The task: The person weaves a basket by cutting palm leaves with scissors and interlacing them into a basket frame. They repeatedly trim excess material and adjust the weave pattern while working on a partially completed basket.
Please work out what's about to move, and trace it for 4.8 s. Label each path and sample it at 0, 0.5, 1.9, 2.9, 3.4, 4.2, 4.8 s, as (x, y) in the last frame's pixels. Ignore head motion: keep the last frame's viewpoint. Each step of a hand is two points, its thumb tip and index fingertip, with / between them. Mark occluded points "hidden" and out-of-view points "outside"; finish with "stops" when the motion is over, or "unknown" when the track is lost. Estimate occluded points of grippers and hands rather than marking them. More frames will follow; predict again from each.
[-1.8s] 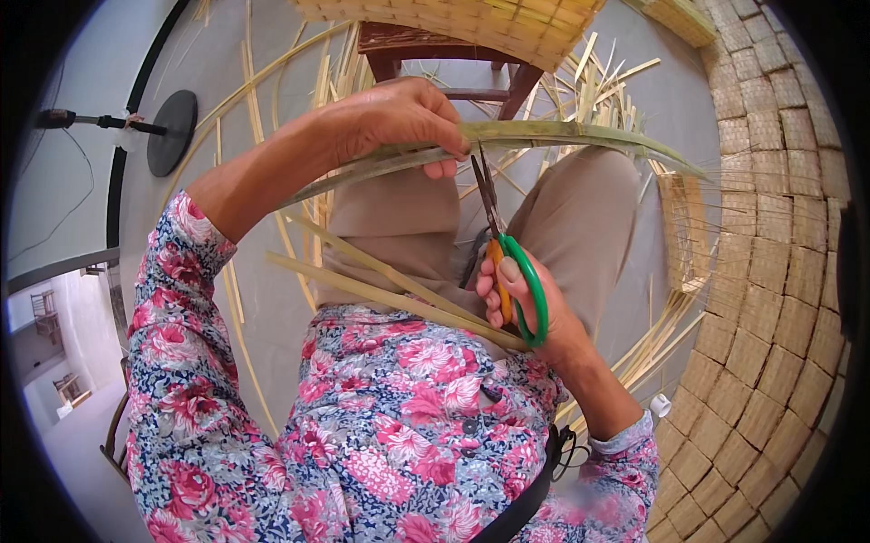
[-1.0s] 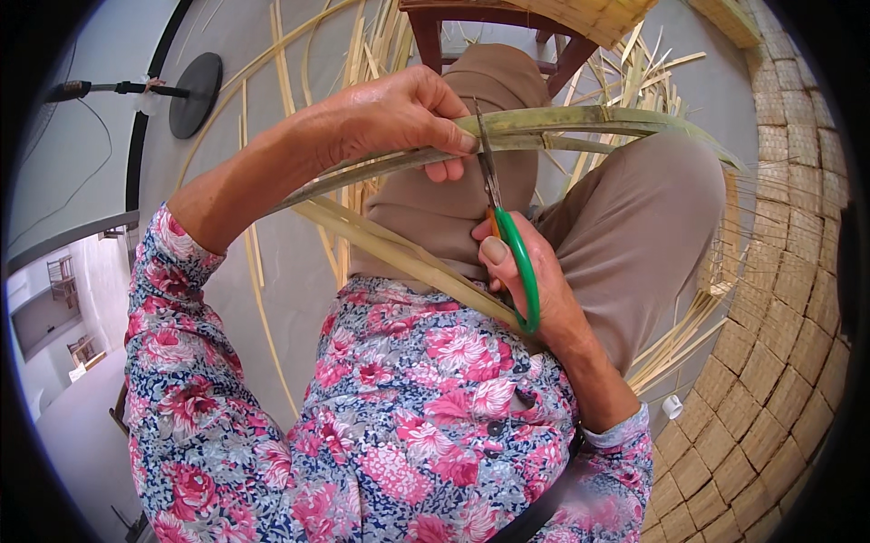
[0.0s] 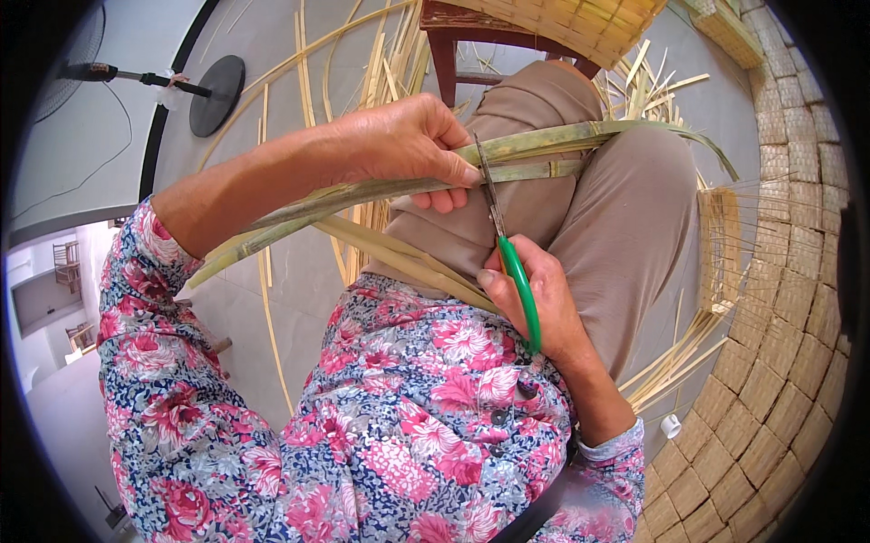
scissors with green and orange handles: (503, 244) (497, 236) (499, 246) (510, 236) (500, 226) (507, 226) (518, 216)
bundle of long green leaf strips: (442, 166) (437, 159) (430, 164) (427, 180) (421, 171) stops
left hand: (478, 179)/(464, 187) (467, 167)/(445, 172) (467, 173)/(451, 182) (483, 176)/(466, 192) (477, 210)/(453, 185) (470, 159)/(456, 168) (484, 154)/(459, 171)
right hand: (483, 275)/(502, 275) (474, 266)/(493, 267) (483, 271)/(500, 270) (499, 251)/(516, 257) (488, 240)/(510, 247) (492, 245)/(513, 252) (492, 234)/(509, 247)

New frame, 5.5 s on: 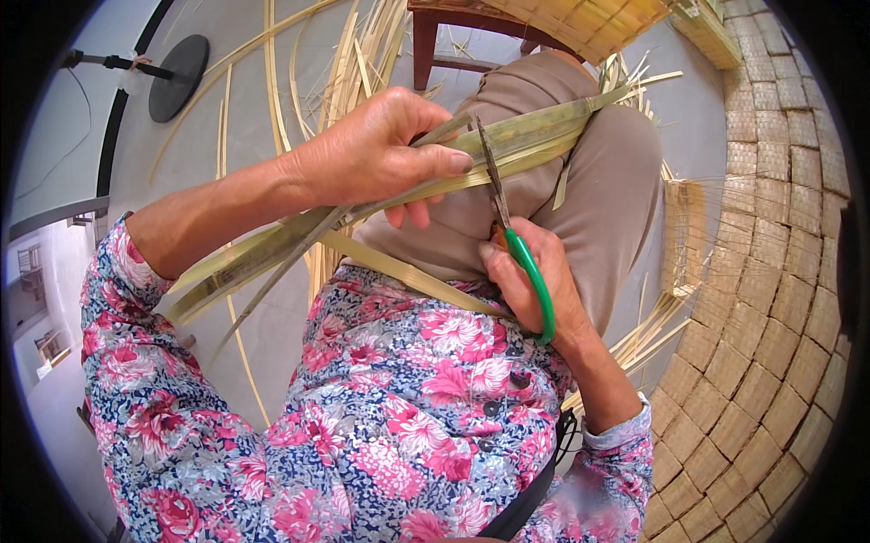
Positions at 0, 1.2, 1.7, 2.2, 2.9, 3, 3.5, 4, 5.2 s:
scissors with green and orange handles: (510, 233) (523, 219) (498, 253) (523, 221) (512, 234) stops
bundle of long green leaf strips: (394, 183) (412, 180) (337, 198) (338, 165) (334, 149) (332, 154) (354, 143) (377, 141) (378, 22)
small bunch of cut green leaf strips: hidden hidden (601, 137) (601, 137) (583, 131) (591, 129) (589, 146) (573, 167) (612, 147)
left hand: (473, 161)/(451, 177) (492, 162)/(474, 179) (447, 165)/(419, 183) (446, 127)/(423, 140) (440, 110)/(414, 127) (440, 114)/(414, 130) (449, 112)/(423, 126) (470, 108)/(445, 123) outside
right hand: (487, 253)/(506, 262) (504, 238)/(521, 247) (493, 268)/(523, 260) (527, 272)/(560, 237) (602, 101)/(591, 82) (602, 106)/(590, 86) (593, 133)/(573, 123) (585, 161)/(582, 153) (619, 147)/(623, 133)

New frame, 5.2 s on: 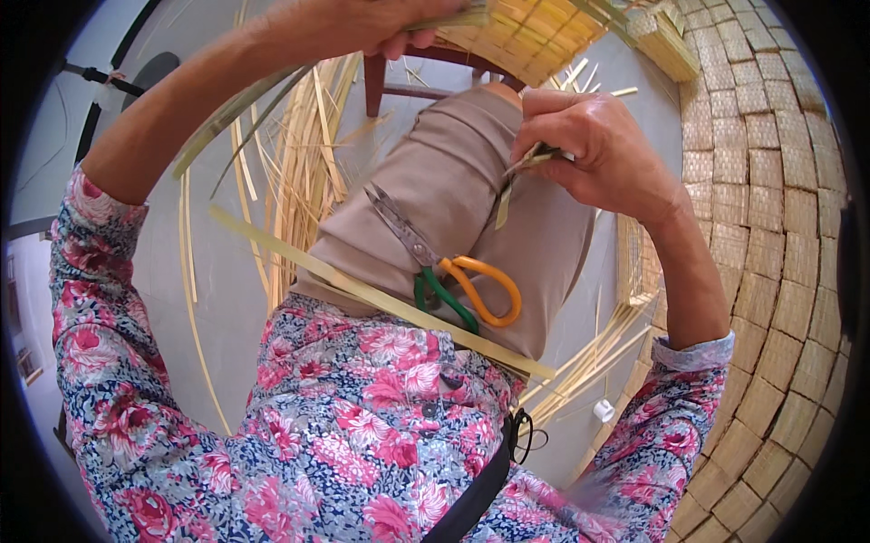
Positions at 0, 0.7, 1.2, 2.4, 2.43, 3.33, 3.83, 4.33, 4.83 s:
bundle of long green leaf strips: (306, 57) (307, 102) (474, 19) (676, 24) (670, 22) outside outside (662, 98) (723, 40)
small bunch of cut green leaf strips: (523, 166) (533, 186) (577, 111) (738, 6) (732, 4) hidden hidden hidden hidden
left hand: outside/(442, 19) (445, 48)/(432, 74) (499, 20)/(489, 19) outside outside outside unknown
right hand: (538, 167)/(540, 153) (547, 202)/(547, 199) (556, 125)/(558, 112) (674, 16)/outside (672, 15)/outside outside (623, 40)/(562, 19) (692, 91)/(686, 85) (661, 6)/(654, 4)

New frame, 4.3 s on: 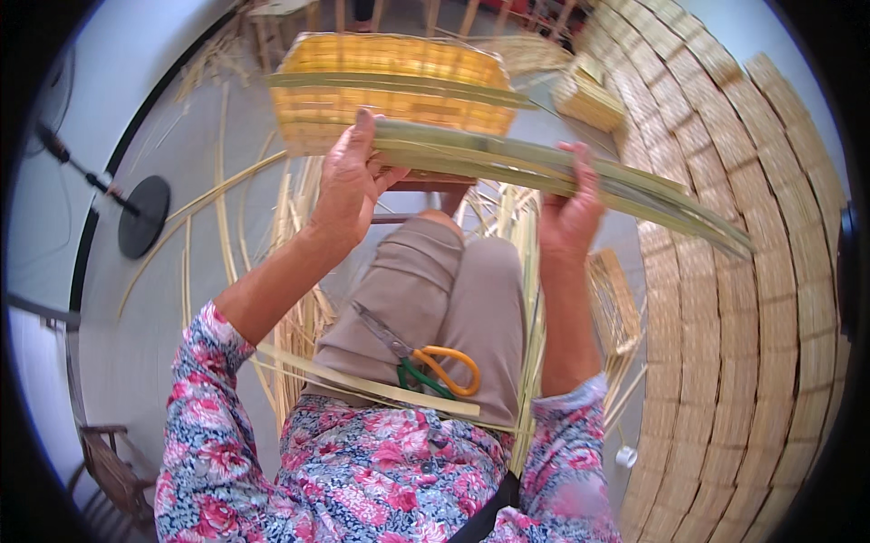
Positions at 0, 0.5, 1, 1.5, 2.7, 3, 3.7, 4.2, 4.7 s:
bundle of long green leaf strips: (551, 170) (590, 89) (495, 58) (522, 40) (597, 183) (571, 201) (529, 266) (533, 276) (523, 284)
left hand: (358, 115)/(373, 114) (357, 83)/(361, 43) (399, 54)/(382, 19) (413, 53)/(403, 25) (574, 212)/(566, 228) (528, 229)/(522, 235) (458, 253)/(480, 226) (455, 304)/(485, 237) (436, 335)/(447, 330)
right hand: (578, 149)/(574, 144) (534, 88)/(530, 88) (456, 71)/(459, 72) (461, 83)/(464, 86) (420, 222)/(418, 211) (404, 264)/(412, 231) (515, 246)/(496, 225) (504, 267)/(484, 250) (471, 284)/(447, 273)

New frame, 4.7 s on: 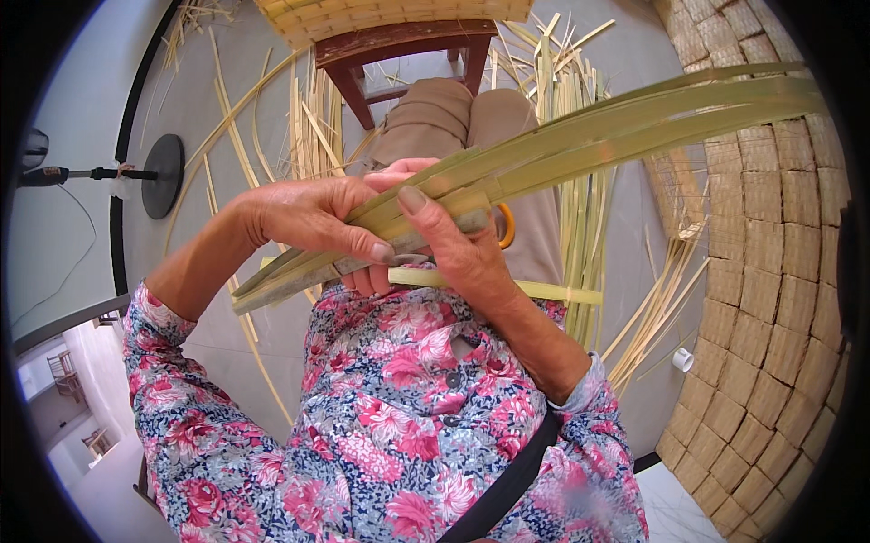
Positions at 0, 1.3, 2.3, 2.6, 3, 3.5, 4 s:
bundle of long green leaf strips: (496, 176) (475, 223) (504, 235) (520, 236) (545, 221) (588, 234) (719, 89)
bunch of shorter green leaf strips: hidden hidden hidden hidden (331, 201) (360, 142) (249, 139)
left hand: (385, 257)/(412, 236) (383, 294)/(385, 304) (376, 320)/(396, 299) (330, 318)/(353, 300) (282, 291)/(299, 286) (367, 167)/(377, 167) (247, 29)/(296, 18)
right hand: (411, 193)/(384, 179) (577, 194)/(523, 141) (698, 167)/(682, 158) (709, 182)/(698, 176) (706, 210)/(699, 206) (745, 255)/(741, 250) (742, 253)/(735, 245)

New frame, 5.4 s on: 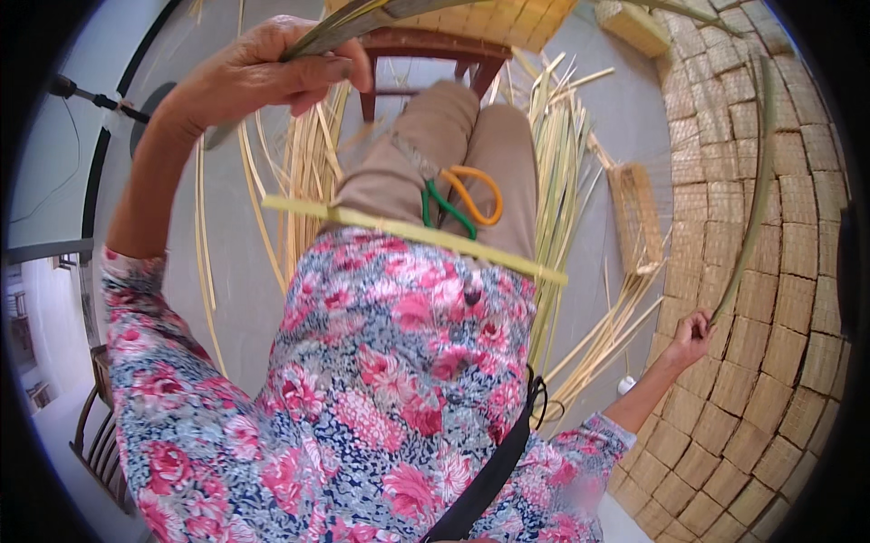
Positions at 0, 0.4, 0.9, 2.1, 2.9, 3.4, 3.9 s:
bundle of long green leaf strips: (763, 190) (763, 175) (517, 127) (536, 86) outside hidden outside
bunch of shorter green leaf strips: (353, 24) (425, 228) (440, 223) (382, 210) stops
left hand: (352, 67)/(357, 90) (421, 237)/(416, 218) (432, 246)/(453, 200) (449, 30)/(484, 35) outside outside outside
right hand: (718, 324)/(714, 313) (725, 321)/(722, 314) (685, 230)/(678, 228) (715, 174)/(697, 161) unknown

